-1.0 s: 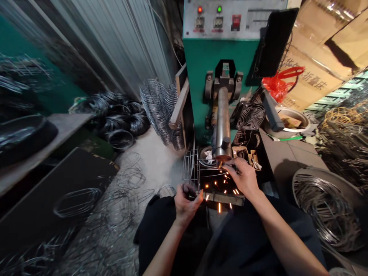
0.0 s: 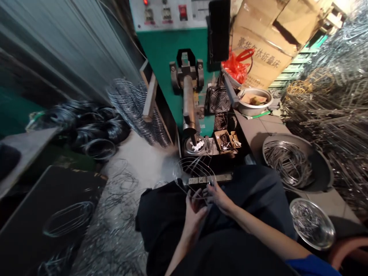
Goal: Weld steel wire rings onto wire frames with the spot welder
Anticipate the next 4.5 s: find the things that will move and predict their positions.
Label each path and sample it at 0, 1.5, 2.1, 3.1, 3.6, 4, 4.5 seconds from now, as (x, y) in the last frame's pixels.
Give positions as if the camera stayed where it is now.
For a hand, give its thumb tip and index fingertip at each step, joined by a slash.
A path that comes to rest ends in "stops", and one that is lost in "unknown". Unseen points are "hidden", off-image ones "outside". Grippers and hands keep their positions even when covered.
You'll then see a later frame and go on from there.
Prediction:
wire basket frame with long loops: (194, 175) (193, 169) (197, 168) (181, 160) (180, 157) (180, 158) (181, 160)
left hand: (201, 203)/(191, 189) (193, 186)/(182, 181) (196, 186)/(184, 179) (187, 179)/(175, 175) (185, 176)/(173, 172) (184, 175)/(171, 170) (182, 174)/(171, 169)

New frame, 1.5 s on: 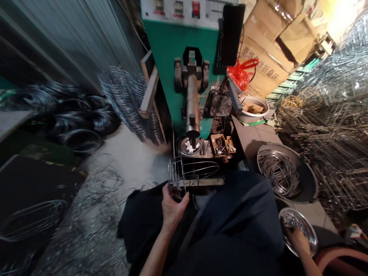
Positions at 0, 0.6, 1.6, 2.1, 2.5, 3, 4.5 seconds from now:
wire basket frame with long loops: (189, 173) (194, 173) (177, 162) (176, 159) (176, 161) (177, 163) (131, 164)
left hand: (187, 191)/(176, 186) (191, 192)/(179, 184) (181, 184)/(169, 179) (180, 181)/(167, 175) (178, 179)/(165, 172) (177, 178)/(165, 172) (142, 187)/(122, 177)

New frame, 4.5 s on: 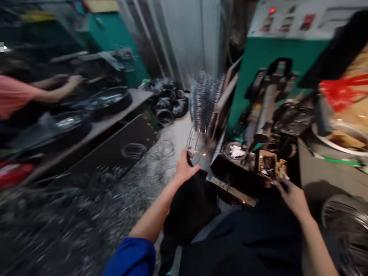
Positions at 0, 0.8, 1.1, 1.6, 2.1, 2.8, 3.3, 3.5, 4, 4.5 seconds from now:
oval wire frame: hidden (186, 172) (186, 172) hidden hidden (252, 200) (250, 194) (251, 196) (252, 200) (237, 199)
oval wire frame: hidden (186, 172) (186, 172) hidden hidden (265, 208) (290, 226) outside outside outside
left hand: (195, 162)/(187, 149) (182, 175)/(180, 175) (193, 175)/(191, 175) unknown
right hand: (273, 183)/(273, 183) (259, 200)/(263, 203) (260, 204)/(265, 206) (258, 205)/(258, 205) (250, 199)/(252, 199) (273, 219)/(258, 209) (299, 240)/(276, 227) outside/(346, 258) outside outside

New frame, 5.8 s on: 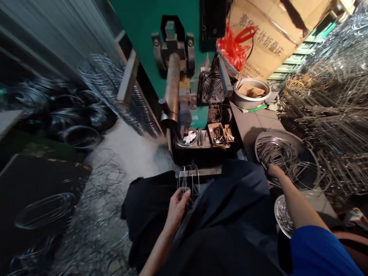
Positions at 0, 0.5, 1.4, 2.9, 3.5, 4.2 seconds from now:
oval wire frame: (189, 182) (184, 180) (169, 166) (173, 148) (173, 147) (172, 144)
bent steel wire loop: hidden (284, 157) (201, 158) (189, 145) (189, 143) (189, 142)
left hand: (191, 190)/(190, 192) (182, 185)/(182, 181) (166, 171)/(165, 162) (168, 152)/(168, 145) (170, 148)/(170, 141) (169, 145)/(169, 139)

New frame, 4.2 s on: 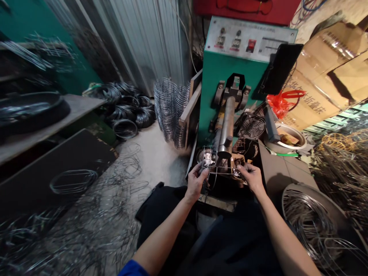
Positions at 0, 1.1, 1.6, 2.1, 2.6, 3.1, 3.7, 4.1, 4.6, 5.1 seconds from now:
oval wire frame: (208, 168) (213, 174) (213, 174) (205, 174) (205, 179) (207, 178) (209, 179) (208, 175) (205, 195) (191, 209)
bent steel wire loop: (224, 171) hidden hidden (226, 181) (224, 183) (225, 181) (223, 179) (223, 176) (228, 186) (217, 205)
bent steel wire loop: hidden hidden (308, 217) (317, 205) (227, 177) (225, 174) (223, 172) (223, 170) (229, 182) (219, 200)
left hand: (208, 169)/(205, 161) (215, 170)/(210, 169) (215, 170)/(208, 169) (204, 177)/(202, 170) (202, 183)/(200, 175) (205, 181)/(202, 174) (206, 179)/(203, 172) (207, 176)/(204, 170) (195, 196)/(195, 178) (191, 211)/(191, 204)
right hand: (238, 166)/(248, 176) (288, 217)/(292, 218) (294, 216)/(297, 219) (326, 201)/(327, 208) (242, 173)/(251, 183) (237, 172)/(246, 181) (235, 170)/(246, 179) (236, 167)/(246, 177) (245, 192)/(245, 193) (233, 208)/(236, 210)

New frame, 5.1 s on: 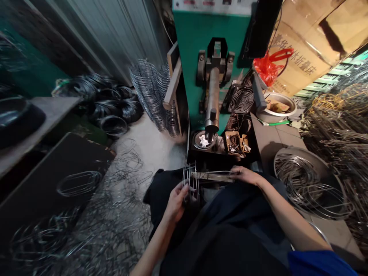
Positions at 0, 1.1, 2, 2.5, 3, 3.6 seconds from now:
oval wire frame: (191, 184) (202, 156) (203, 153) (203, 154) (202, 149) (203, 148)
bent steel wire loop: (214, 177) (219, 155) (220, 155) (218, 155) (217, 151) (217, 149)
bent steel wire loop: (215, 172) (218, 149) (220, 150) (218, 150) (216, 146) (217, 144)
left hand: (191, 185)/(191, 180) (201, 155)/(196, 148) (203, 154)/(198, 147) (203, 154)/(198, 147) (202, 148)/(198, 143) (202, 144)/(198, 140)
right hand: (229, 177)/(232, 178) (233, 143)/(238, 150) (236, 143)/(240, 145) (231, 148)/(237, 155) (229, 143)/(237, 150) (227, 140)/(235, 147)

